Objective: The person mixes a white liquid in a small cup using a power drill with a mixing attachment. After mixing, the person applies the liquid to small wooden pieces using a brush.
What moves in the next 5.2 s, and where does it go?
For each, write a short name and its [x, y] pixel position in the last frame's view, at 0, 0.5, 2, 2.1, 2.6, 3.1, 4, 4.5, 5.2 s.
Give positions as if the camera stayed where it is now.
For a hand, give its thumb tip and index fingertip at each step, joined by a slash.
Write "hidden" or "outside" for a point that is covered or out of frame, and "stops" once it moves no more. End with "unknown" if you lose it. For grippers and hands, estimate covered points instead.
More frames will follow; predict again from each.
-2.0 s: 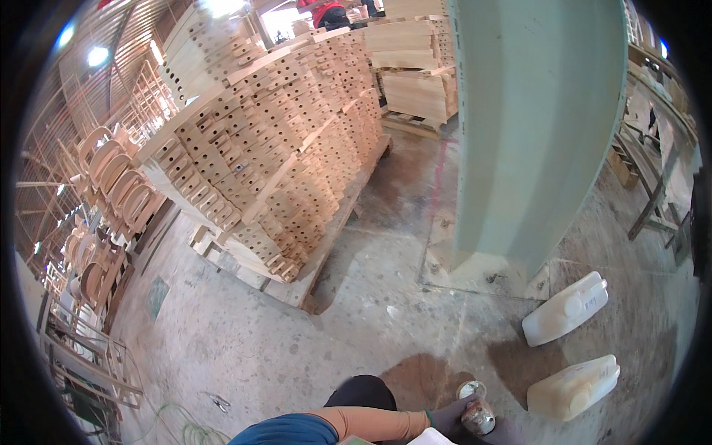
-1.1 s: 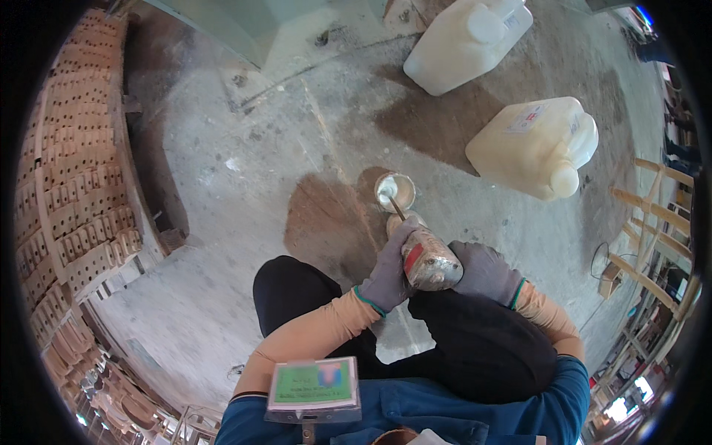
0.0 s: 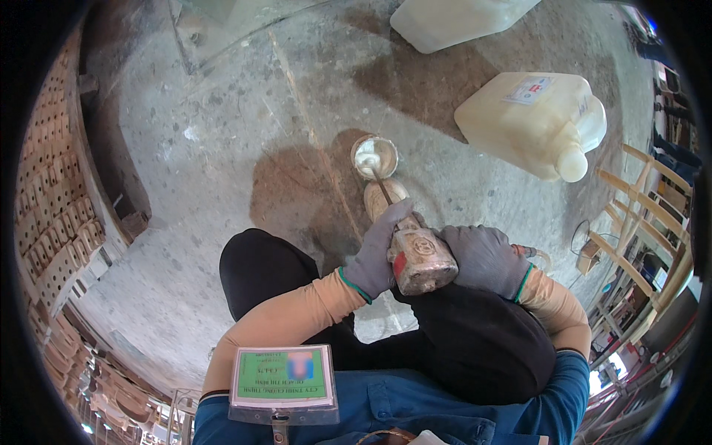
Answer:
metal power drill: [422, 259] [416, 259] [415, 255] [409, 247] [424, 253] [420, 258] [423, 250] [424, 247] [415, 245]
metal mixing rod attachment: [382, 187] [376, 183] [377, 183] [377, 172] [387, 181] [379, 185] [387, 179] [384, 179] [375, 175]
left hand: [403, 203]/[420, 216] [395, 203]/[417, 214] [396, 201]/[413, 203] [392, 208]/[411, 198] [405, 198]/[421, 206] [396, 205]/[418, 212] [406, 199]/[420, 203] [421, 239]/[420, 198] [416, 244]/[412, 198]

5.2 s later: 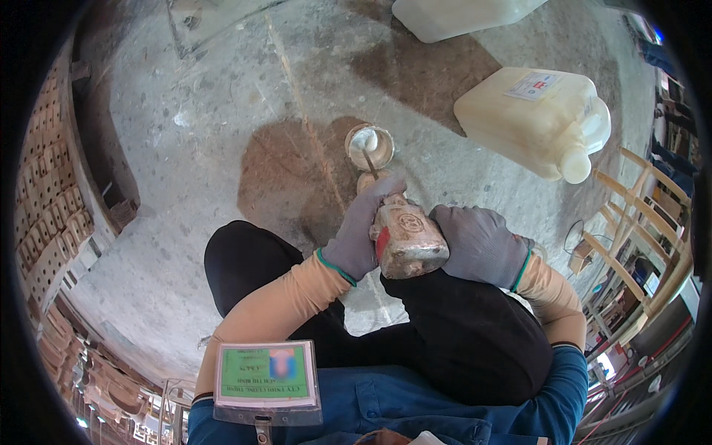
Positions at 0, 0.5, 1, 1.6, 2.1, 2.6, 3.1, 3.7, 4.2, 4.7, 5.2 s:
metal power drill: [409, 239] [408, 237] [419, 252] [418, 240] [415, 241] [424, 248] [410, 247] [413, 245] [412, 247] [409, 249] [414, 252]
metal mixing rod attachment: [370, 165] [372, 160] [378, 180] [380, 163] [374, 164] [384, 178] [369, 172] [375, 175] [377, 172] [370, 172] [372, 177]
left hand: [411, 239]/[408, 190] [412, 241]/[409, 188] [408, 221]/[416, 200] [405, 202]/[417, 192] [399, 193]/[408, 194] [412, 206]/[423, 196] [394, 217]/[407, 193] [404, 227]/[409, 194] [412, 231]/[413, 201] [388, 194]/[408, 196] [395, 197]/[412, 201]
right hand: [434, 248]/[448, 227] [435, 244]/[446, 225] [440, 260]/[450, 238] [433, 256]/[448, 231] [433, 249]/[447, 230] [439, 263]/[452, 237] [432, 255]/[443, 233] [432, 254]/[444, 230] [433, 258]/[447, 234] [434, 255]/[444, 232] [438, 259]/[446, 236]

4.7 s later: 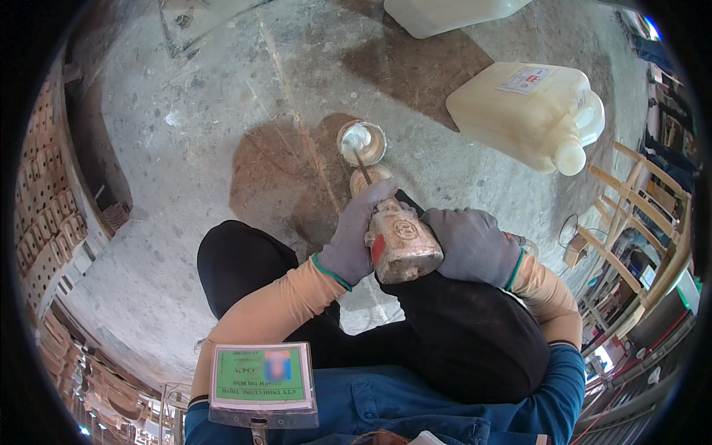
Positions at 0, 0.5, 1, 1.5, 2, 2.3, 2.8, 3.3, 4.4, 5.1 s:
metal power drill: [404, 245] [408, 248] [417, 245] [384, 232] [375, 235] [381, 233] [375, 229] [383, 249] [399, 247] [399, 246]
metal mixing rod attachment: [363, 168] [365, 174] [378, 171] [386, 153] [380, 161] [387, 159] [380, 157] [352, 171] [367, 165] [363, 166]
left hand: [381, 190]/[401, 191] [388, 193]/[405, 197] [400, 202]/[411, 195] [385, 176]/[403, 181] [381, 184]/[395, 184] [379, 181]/[401, 183] [383, 185]/[395, 184] [369, 209]/[379, 203] [388, 194]/[404, 194] [389, 199]/[401, 190]
right hand: [429, 250]/[438, 227] [433, 254]/[440, 231] [435, 262]/[441, 235] [418, 249]/[421, 222] [416, 247]/[414, 224] [421, 247]/[421, 225] [416, 238]/[418, 220] [416, 258]/[420, 242] [430, 254]/[437, 233] [430, 248]/[436, 229]

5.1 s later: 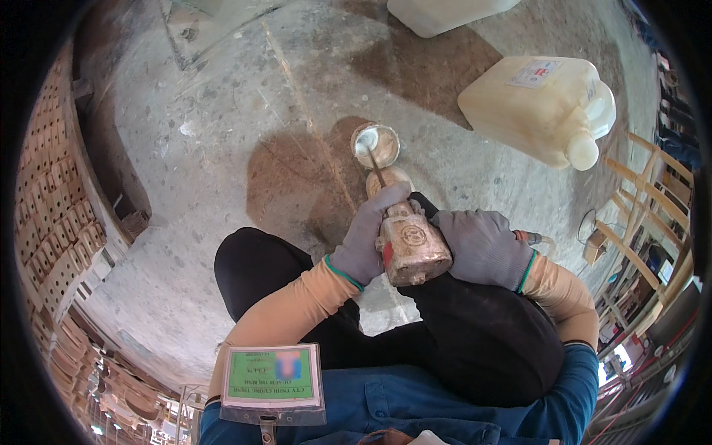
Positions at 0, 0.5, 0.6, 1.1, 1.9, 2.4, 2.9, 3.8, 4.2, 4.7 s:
metal power drill: [414, 247] [421, 248] [423, 248] [422, 243] [422, 247] [424, 252] [421, 243] [409, 241] [427, 243] [431, 243]
left hand: [403, 200]/[415, 191] [403, 193]/[419, 196] [402, 194]/[415, 197] [409, 206]/[420, 184] [404, 192]/[421, 188] [406, 206]/[415, 191] [416, 210]/[421, 187] [412, 221]/[411, 184] [407, 180]/[421, 188] [391, 167]/[407, 175]
right hand: [445, 248]/[451, 229] [442, 256]/[451, 233] [443, 257]/[452, 234] [443, 254]/[458, 229] [450, 250]/[456, 229] [452, 255]/[456, 233] [449, 246]/[456, 225] [437, 250]/[447, 226] [448, 254]/[458, 230] [454, 260]/[457, 230]

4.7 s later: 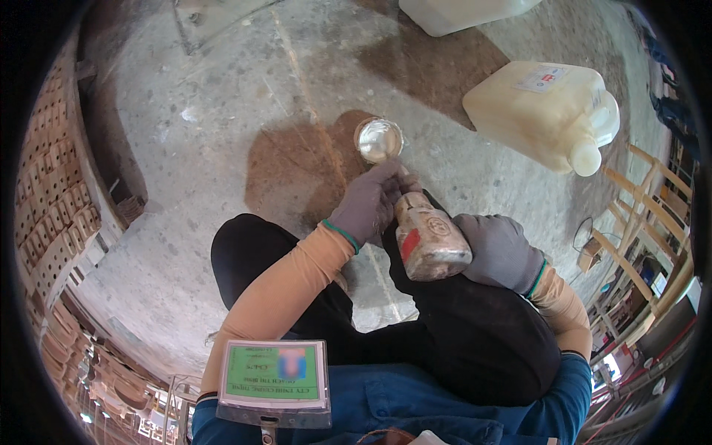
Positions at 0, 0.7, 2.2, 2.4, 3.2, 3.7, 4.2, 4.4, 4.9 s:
metal power drill: [431, 241] [448, 250] [456, 173] [468, 185] [468, 185] [468, 185] [468, 185] [468, 185] hidden
metal mixing rod attachment: [390, 160] [391, 151] [279, 25] [279, 25] [279, 25] [279, 25] hidden hidden hidden
small cup of white liquid: [378, 140] [378, 140] [378, 140] [378, 140] [423, 153] outside hidden hidden hidden
left hand: [395, 163]/[410, 172] [398, 165]/[416, 174] [329, 157]/[323, 150] [369, 183]/[374, 177] [403, 229]/[402, 201] unknown
right hand: [454, 259]/[457, 230] [463, 267]/[461, 226] [453, 177]/[452, 161] [387, 178]/[382, 172] [559, 209]/[545, 189] [404, 435]/[401, 431] [483, 429]/[484, 422] [549, 380]/[549, 375] [678, 308]/[675, 306]

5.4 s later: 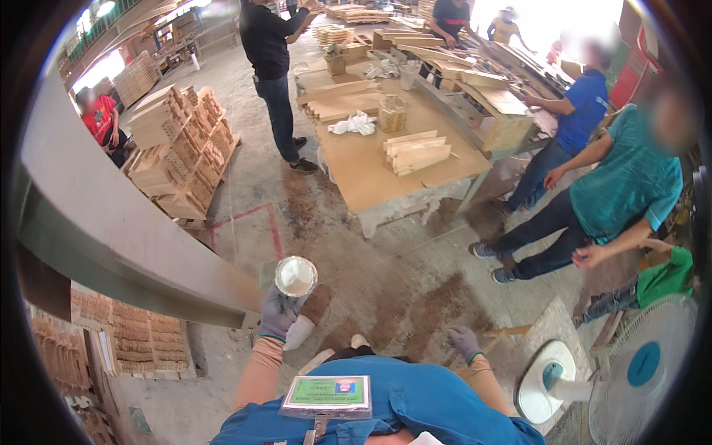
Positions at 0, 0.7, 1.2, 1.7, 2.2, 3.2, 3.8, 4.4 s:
small cup of white liquid: [296, 277] [248, 189] [260, 134] [324, 101] [400, 108] [383, 79] stops
flat green sheet: hidden hidden hidden [319, 70] [396, 69] [389, 65] hidden hidden
white rag: [354, 123] [354, 123] [354, 123] [354, 123] [354, 123] [358, 121] [335, 84] [365, 55]
thin brush: hidden hidden hidden hidden hidden hidden [410, 75] [401, 56]
left hand: [276, 278]/[289, 268] [240, 190]/[249, 182] [245, 133]/[254, 132] [314, 89]/[316, 89] [403, 87]/[407, 90] [365, 131]/[375, 127] [335, 85]/[341, 90] [370, 64]/[372, 56]
right hand: [448, 329]/[447, 331] [376, 178]/[377, 181] [358, 177]/[361, 177] [357, 171]/[360, 175] [342, 185]/[345, 193] [375, 72]/[379, 72] [412, 71]/[415, 74] [402, 58]/[405, 62]

